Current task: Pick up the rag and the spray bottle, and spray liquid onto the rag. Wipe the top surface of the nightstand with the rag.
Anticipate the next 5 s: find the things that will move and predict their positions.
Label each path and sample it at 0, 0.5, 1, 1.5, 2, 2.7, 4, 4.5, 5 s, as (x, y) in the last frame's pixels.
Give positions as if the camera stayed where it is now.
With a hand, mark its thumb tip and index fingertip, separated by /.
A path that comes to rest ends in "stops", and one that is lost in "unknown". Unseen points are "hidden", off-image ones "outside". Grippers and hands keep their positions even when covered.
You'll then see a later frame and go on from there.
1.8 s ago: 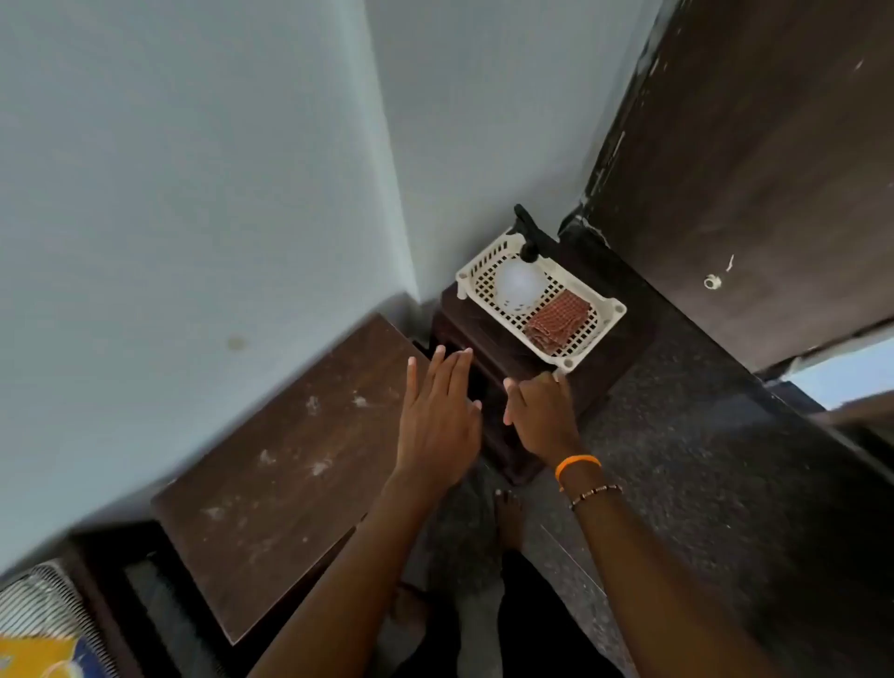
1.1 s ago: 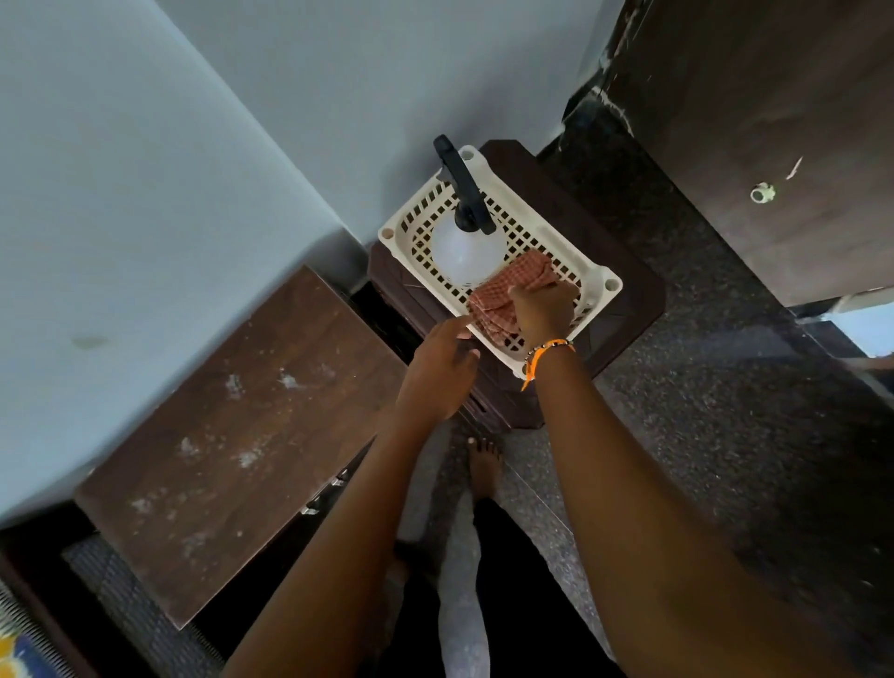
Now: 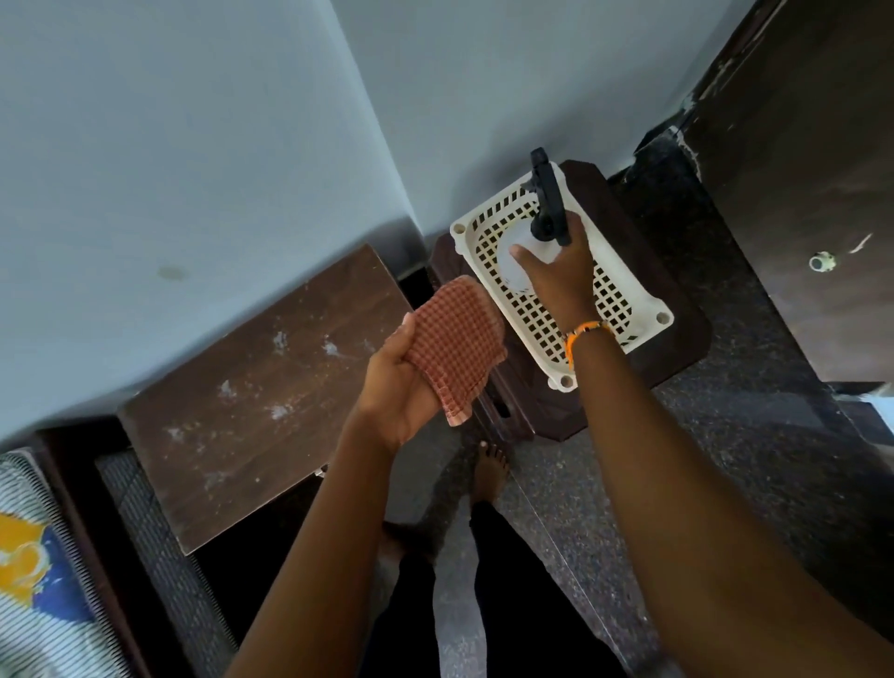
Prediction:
red checkered rag: (457, 344) (382, 296) (322, 310) (299, 334) (306, 325) (402, 341) (118, 511) (164, 516) (164, 517)
white spray bottle with black trigger: (536, 240) (533, 264) (445, 407) (452, 421) (462, 441) (533, 237) hidden hidden hidden
left hand: (411, 320)/(458, 313) (358, 290)/(385, 270) (294, 291)/(347, 276) (281, 308)/(333, 294) (275, 305)/(330, 283) (371, 326)/(414, 315) (208, 556)/(217, 546) (195, 574)/(178, 548) (194, 565)/(175, 546)
right hand: (514, 248)/(539, 222) (510, 212)/(525, 231) (371, 371)/(392, 368) (372, 355)/(395, 358) (392, 376)/(395, 382) (500, 193)/(527, 175) (205, 477)/(179, 465) (193, 504)/(191, 465) (207, 506)/(190, 477)

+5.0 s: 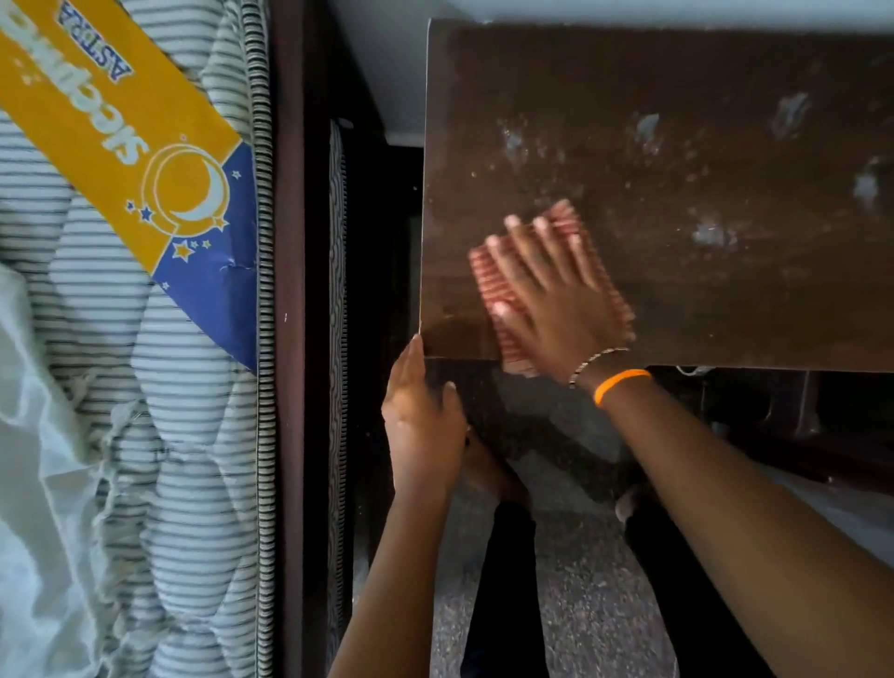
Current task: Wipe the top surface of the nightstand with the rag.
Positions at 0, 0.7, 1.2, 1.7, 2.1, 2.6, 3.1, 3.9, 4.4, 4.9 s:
red checkered rag: (548, 287) (553, 168) (488, 183) (582, 73) (787, 83) (752, 193) (643, 294) (617, 320) outside (779, 258)
left hand: (444, 384)/(418, 333) (463, 357)/(415, 272) (462, 383)/(414, 298) (556, 362)/(514, 241) (579, 364)/(544, 226) (582, 355)/(529, 232) (543, 449)/(511, 348) (560, 435)/(529, 353) (744, 361)/(764, 250) (717, 359)/(703, 266)
right hand: (499, 304)/(497, 239) (509, 206)/(520, 141) (429, 229)/(439, 168) (532, 100)/(547, 37) (727, 101)/(764, 43) (690, 211)/(718, 157) (600, 336)/(597, 277) (577, 366)/(577, 309) outside (749, 295)/(735, 240)

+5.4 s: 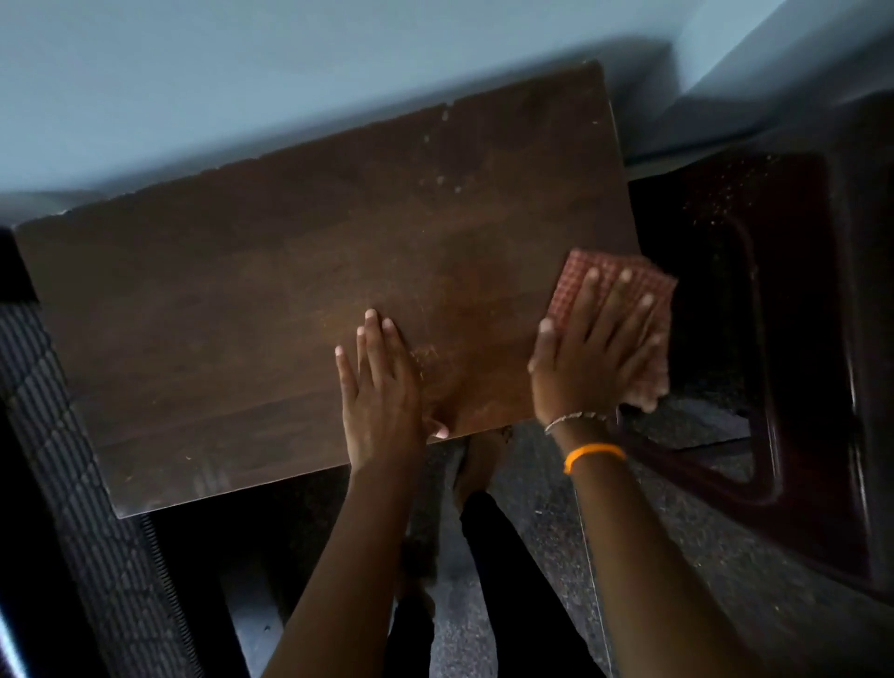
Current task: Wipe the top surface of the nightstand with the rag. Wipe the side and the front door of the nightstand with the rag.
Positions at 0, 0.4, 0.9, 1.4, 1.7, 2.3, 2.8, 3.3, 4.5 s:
red checkered rag: (615, 322) (411, 182) (599, 135) (632, 360) (485, 396) (211, 461) (265, 452) (166, 461) (232, 438)
left hand: (450, 418)/(382, 314) (450, 439)/(395, 327) (455, 464)/(423, 350) (459, 444)/(422, 344) (390, 546)/(335, 467) (271, 572)/(199, 549) (229, 511)/(167, 491) (240, 499)/(210, 462) (242, 493)/(213, 454)
right hand: (546, 321)/(589, 279) (379, 243)/(353, 190) (560, 160)/(575, 91) (581, 390)/(603, 335) (447, 448)/(447, 386) (238, 485)/(162, 481) (292, 453)/(229, 480) (214, 473)/(155, 482) (267, 445)/(208, 459)

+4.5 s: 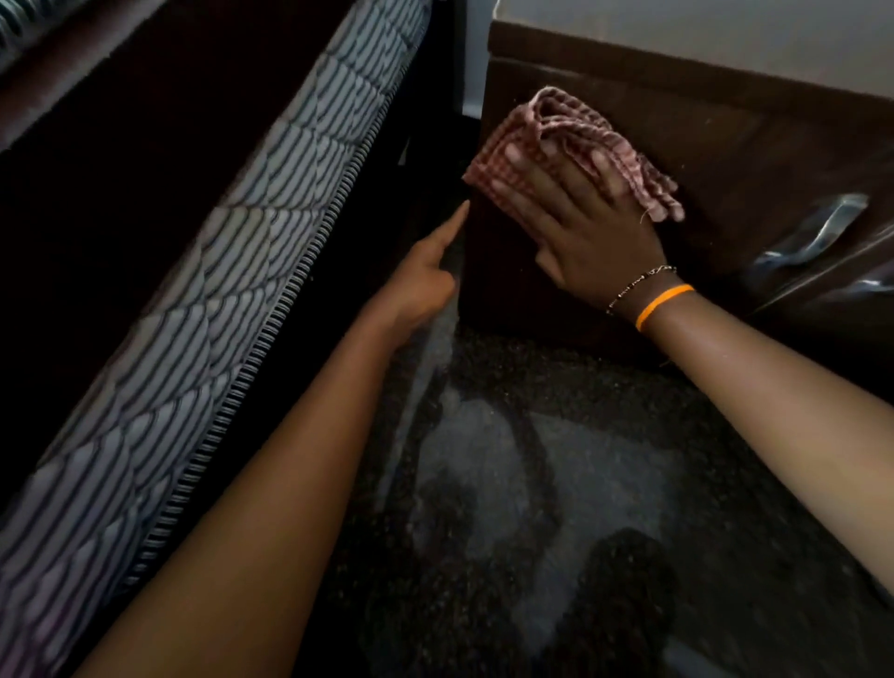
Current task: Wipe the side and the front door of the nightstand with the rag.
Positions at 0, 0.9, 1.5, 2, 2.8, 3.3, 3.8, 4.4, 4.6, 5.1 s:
red checkered rag: (566, 161) (601, 259) (586, 331) (672, 129) (861, 210) outside (814, 257) (800, 262) (781, 259) (802, 251)
left hand: (451, 294)/(463, 214) (454, 336)/(464, 266) (456, 329)/(463, 259) (546, 324)/(510, 242) (637, 319)/(692, 206) (663, 305)/(736, 189) (659, 290)/(736, 184) (667, 284)/(743, 184) (656, 285)/(736, 184) (659, 283)/(729, 188)
right hand: (550, 238)/(502, 176) (596, 314)/(564, 269) (592, 345)/(549, 325) (633, 204)/(611, 121) (804, 252)/(875, 189) (860, 189)/outside (747, 306)/(775, 234) (741, 303)/(808, 240) (728, 287)/(785, 241) (788, 272)/(856, 258)

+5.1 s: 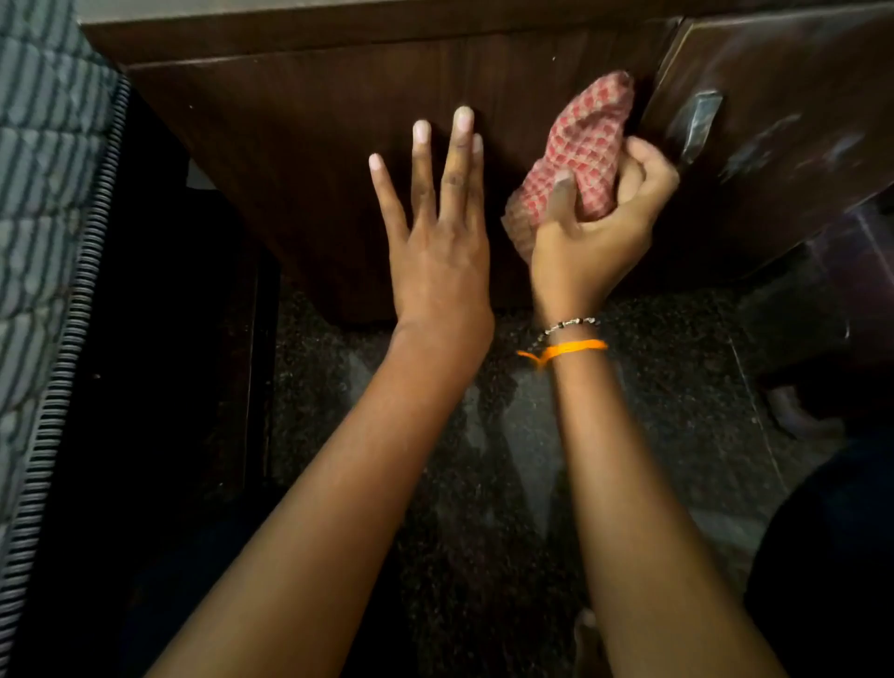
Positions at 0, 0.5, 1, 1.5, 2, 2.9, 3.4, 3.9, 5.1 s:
red checkered rag: (576, 161) (567, 150) (567, 172) (588, 84) (567, 220) (517, 301) (531, 292) (607, 144) (753, 94)
left hand: (464, 240)/(471, 124) (459, 243)/(473, 125) (479, 231)/(472, 121) (461, 256)/(463, 133) (467, 270)/(470, 132) (420, 302)/(446, 223) (436, 304)/(446, 223) (472, 314)/(452, 222) (538, 260)/(586, 127)
right hand: (570, 187)/(624, 151) (555, 132)/(623, 127) (540, 190)/(579, 180) (608, 120)/(603, 55) (572, 234)/(582, 194) (509, 319)/(514, 297) (545, 290)/(541, 274) (635, 130)/(645, 89) (799, 87)/(819, 4)

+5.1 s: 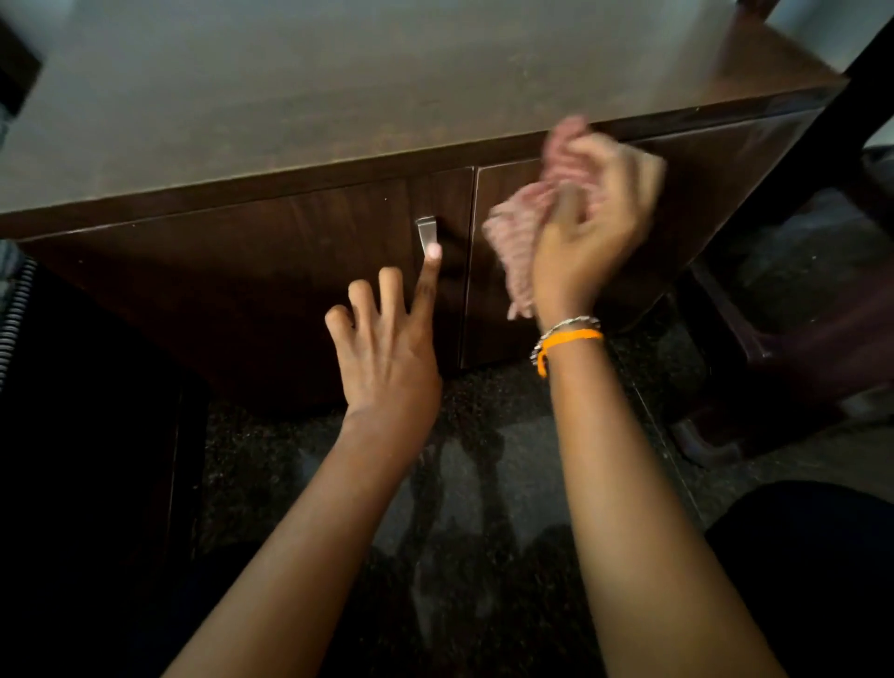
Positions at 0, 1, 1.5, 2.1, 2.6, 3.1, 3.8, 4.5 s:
red checkered rag: (542, 212) (678, 172) (633, 215) (589, 256) (523, 280) (517, 280) (466, 334) (454, 270)
left hand: (418, 347)/(428, 243) (533, 187)/(568, 97) unknown
right hand: (572, 206)/(562, 156) (701, 183)/(725, 150) unknown

